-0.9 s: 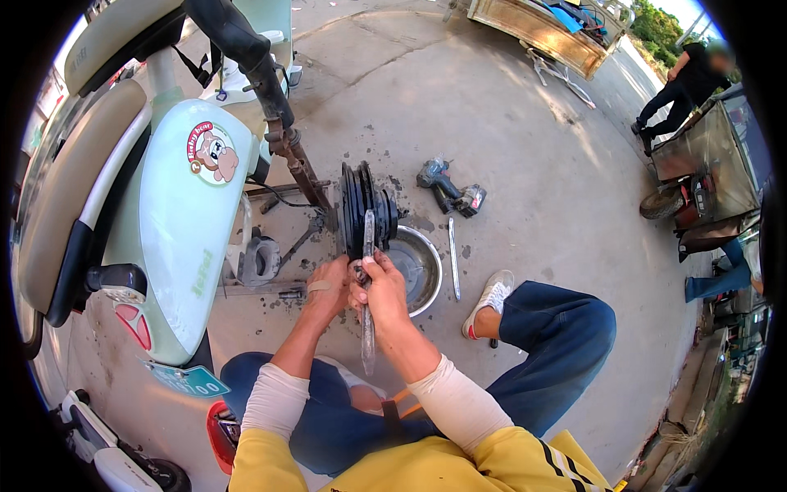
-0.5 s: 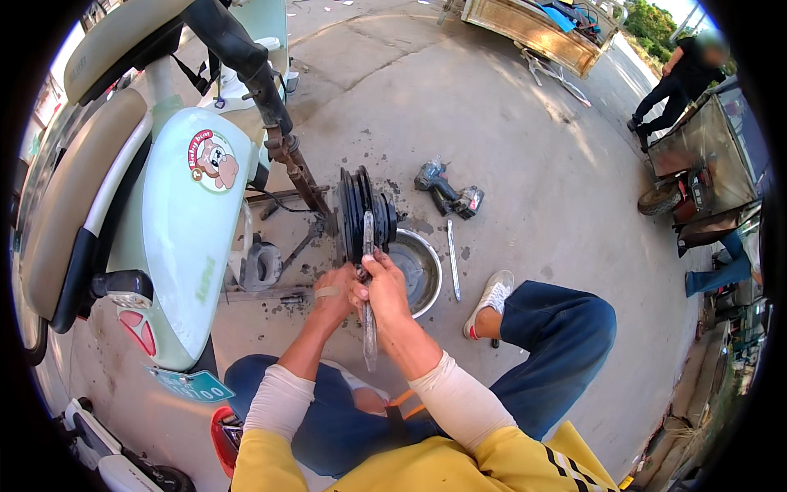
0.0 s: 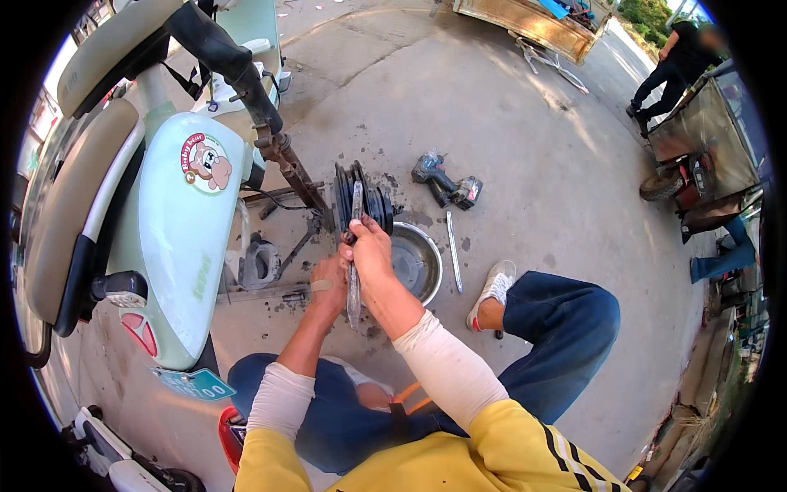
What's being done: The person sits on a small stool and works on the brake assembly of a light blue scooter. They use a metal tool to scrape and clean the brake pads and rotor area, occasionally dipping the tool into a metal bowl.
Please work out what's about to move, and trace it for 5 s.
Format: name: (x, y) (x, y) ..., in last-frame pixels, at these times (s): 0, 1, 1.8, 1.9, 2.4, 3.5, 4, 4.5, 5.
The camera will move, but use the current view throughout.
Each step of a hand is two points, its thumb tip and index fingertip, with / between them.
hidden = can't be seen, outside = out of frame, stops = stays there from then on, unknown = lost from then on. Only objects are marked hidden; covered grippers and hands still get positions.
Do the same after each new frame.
dark flat metal tire lever: (355, 255) (463, 259) (456, 273) stops
right hand: (353, 232)/(353, 229) (461, 245)/(463, 239) (405, 272)/(397, 274) (403, 262)/(394, 268) (343, 221)/(350, 189) (344, 234)/(352, 198) (349, 251)/(355, 213) (366, 275)/(361, 245) (410, 267)/(403, 268)

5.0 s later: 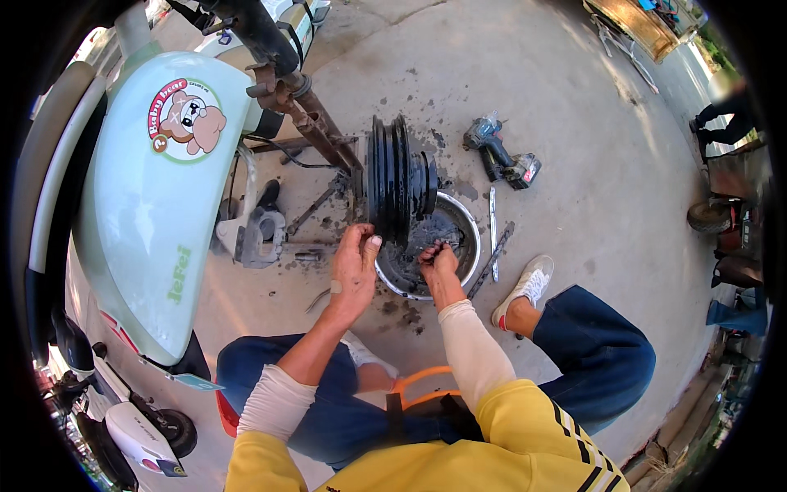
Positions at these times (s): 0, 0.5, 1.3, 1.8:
left hand: (372, 238)/(369, 230) (369, 228)/(371, 226) (389, 243)/(390, 205) (437, 283)/(436, 237)
right hand: (440, 241)/(432, 240) (370, 205)/(372, 160) (446, 268)/(443, 242) (447, 267)/(453, 234)

